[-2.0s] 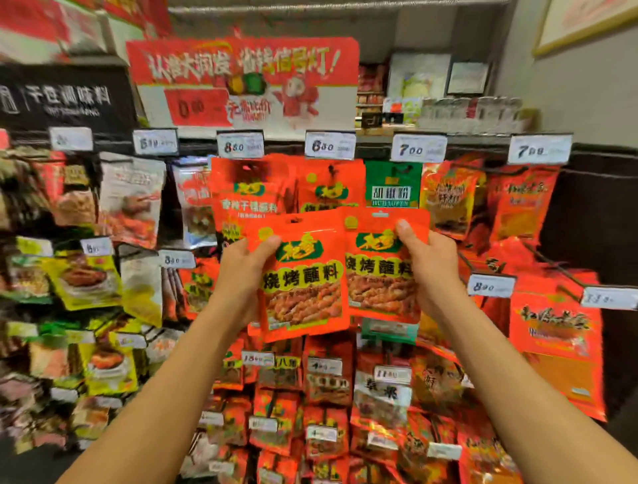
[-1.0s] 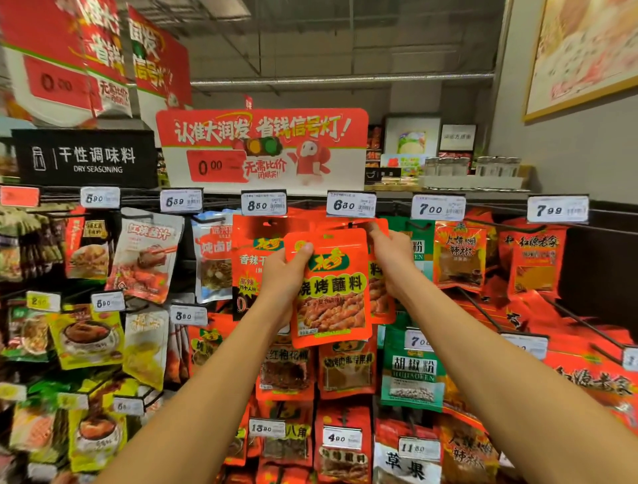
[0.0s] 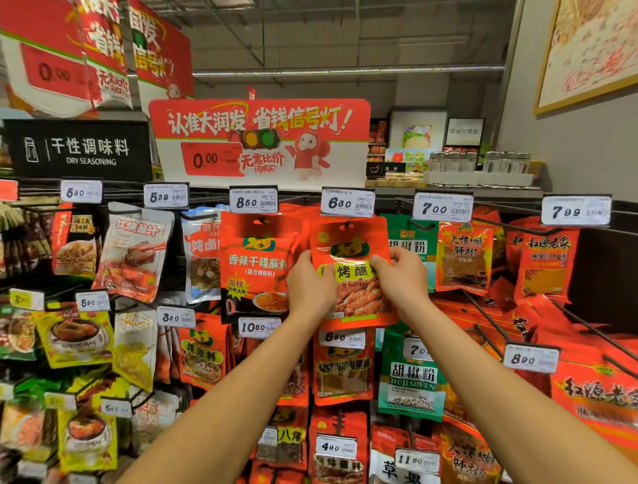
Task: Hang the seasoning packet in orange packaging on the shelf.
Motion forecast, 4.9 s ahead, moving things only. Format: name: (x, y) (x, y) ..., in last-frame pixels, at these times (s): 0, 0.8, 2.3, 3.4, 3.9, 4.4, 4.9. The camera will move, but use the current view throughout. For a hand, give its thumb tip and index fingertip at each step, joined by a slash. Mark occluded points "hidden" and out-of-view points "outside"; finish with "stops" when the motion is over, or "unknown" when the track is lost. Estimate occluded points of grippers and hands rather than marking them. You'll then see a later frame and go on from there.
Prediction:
orange barbecue seasoning packet: (351, 271) (350, 265) hidden hidden hidden hidden (347, 251)
orange barbecue seasoning packet: hidden hidden outside outside outside outside (316, 437)
orange barbecue seasoning packet: hidden hidden outside outside outside outside (402, 444)
left hand: (328, 263)/(319, 256) (329, 258)/(331, 264) outside outside outside outside (299, 402)/(306, 405)
right hand: (373, 255)/(374, 265) (382, 260)/(386, 268) outside outside outside outside (405, 404)/(400, 399)

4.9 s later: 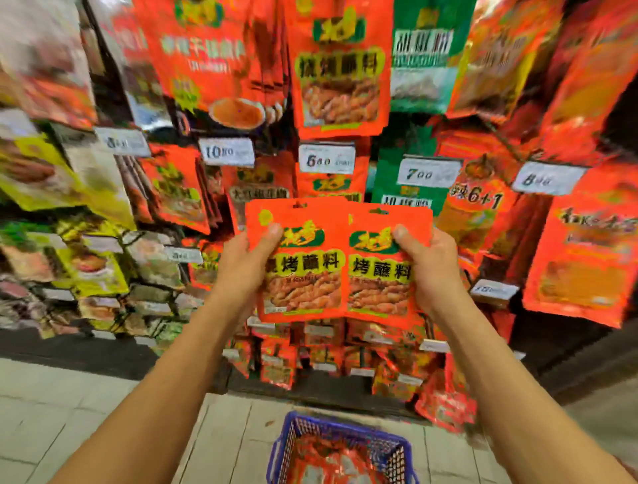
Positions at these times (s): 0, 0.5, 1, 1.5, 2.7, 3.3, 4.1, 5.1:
orange barbecue seasoning packet: (299, 259) (278, 154) (288, 105) (301, 98) (338, 70) (344, 65) (336, 58) (336, 58)
orange barbecue seasoning packet: (385, 264) (369, 140) (365, 81) (376, 80) hidden hidden hidden hidden
left hand: (278, 228)/(286, 230) (250, 97)/(254, 94) (249, 20)/(260, 38) (263, 16)/(276, 32) (310, 59)/(279, 42) (314, 59)/(292, 41) (303, 154)/(319, 161) (321, 474)/(324, 475)
right hand: (393, 226)/(388, 222) (382, 50)/(372, 70) outside/(356, 9) outside/(364, 11) (369, 33)/(368, 59) (371, 30)/(375, 49) (441, 179)/(432, 187) outside

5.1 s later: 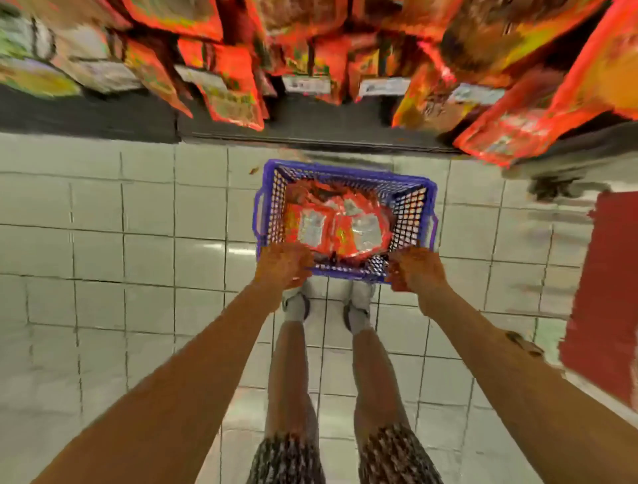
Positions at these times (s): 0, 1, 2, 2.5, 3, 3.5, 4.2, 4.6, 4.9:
orange barbecue seasoning packet: hidden hidden (295, 231) (302, 205) hidden hidden hidden hidden hidden
orange barbecue seasoning packet: (309, 228) (303, 229) (333, 228) (378, 201) hidden hidden hidden hidden hidden
left hand: (309, 254)/(313, 254) (295, 244)/(302, 246) (314, 239)/(315, 229) (290, 209)/(295, 194) unknown
right hand: (393, 256)/(391, 261) (323, 224)/(322, 229) (347, 207)/(345, 213) (397, 164)/(392, 169) unknown

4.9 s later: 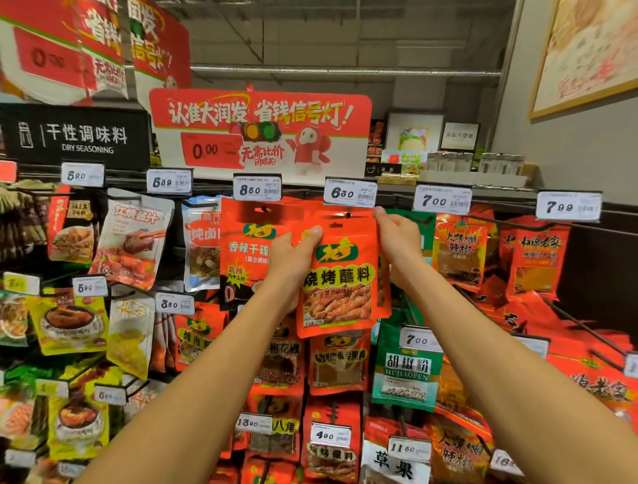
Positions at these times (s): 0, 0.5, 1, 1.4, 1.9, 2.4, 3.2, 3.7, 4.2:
orange barbecue seasoning packet: (337, 276) (349, 264) (350, 264) (349, 259) (348, 254) (350, 255) stops
orange and black spicy dip packet: (251, 250) (251, 250) (251, 250) (251, 250) (233, 300) (222, 293) (216, 285) (217, 268) (253, 247)
left hand: (318, 229)/(320, 236) (336, 217)/(336, 225) (333, 234)/(323, 241) (330, 253)/(309, 235) (328, 252)/(317, 238) (326, 239)/(314, 234) unknown
right hand: (378, 208)/(369, 231) (375, 218)/(369, 234) (373, 228)/(371, 243) (369, 233)/(369, 241) (369, 233)/(375, 247) (372, 233)/(380, 243) (270, 277)/(275, 260) (247, 259)/(248, 265) (279, 216)/(283, 228)

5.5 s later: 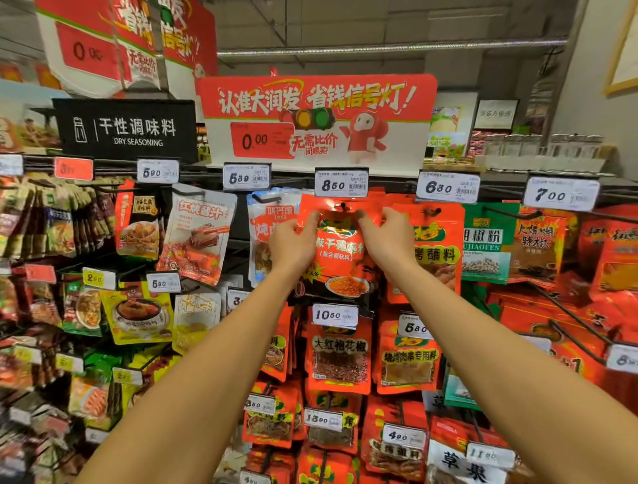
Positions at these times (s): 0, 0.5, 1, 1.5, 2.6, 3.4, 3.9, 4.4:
left hand: (314, 210)/(311, 238) (317, 232)/(313, 242) (322, 237)/(310, 231) (321, 237)/(310, 233) (317, 263)/(322, 281) (406, 445)/(420, 460) outside outside
right hand: (358, 209)/(368, 226) (356, 246)/(371, 263) (364, 249)/(385, 239) (359, 250)/(381, 236) (399, 268)/(391, 286) outside outside outside

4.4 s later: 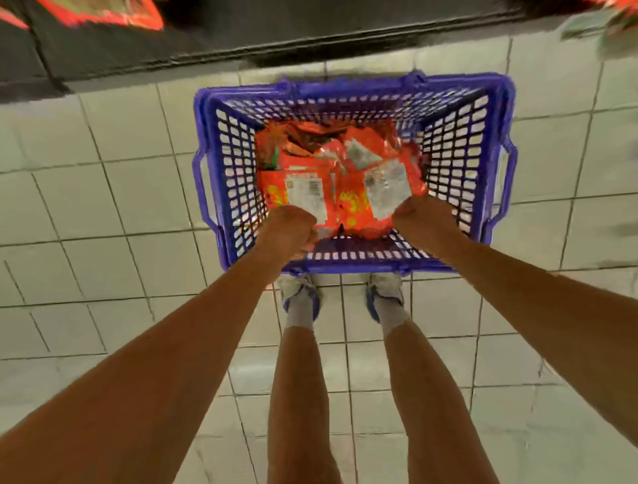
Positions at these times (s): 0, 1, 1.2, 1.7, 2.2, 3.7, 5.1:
orange barbecue seasoning packet: (297, 198) (309, 193) (308, 187) (292, 196) hidden hidden hidden
orange barbecue seasoning packet: (381, 192) (370, 193) (363, 191) (377, 177) hidden hidden hidden
left hand: (309, 224)/(315, 225) (306, 193)/(300, 175) (293, 189)/(286, 204) (288, 224)/(293, 199) unknown
right hand: (401, 219)/(399, 228) (378, 189)/(377, 175) (376, 191)/(374, 188) (390, 162)/(379, 156) unknown

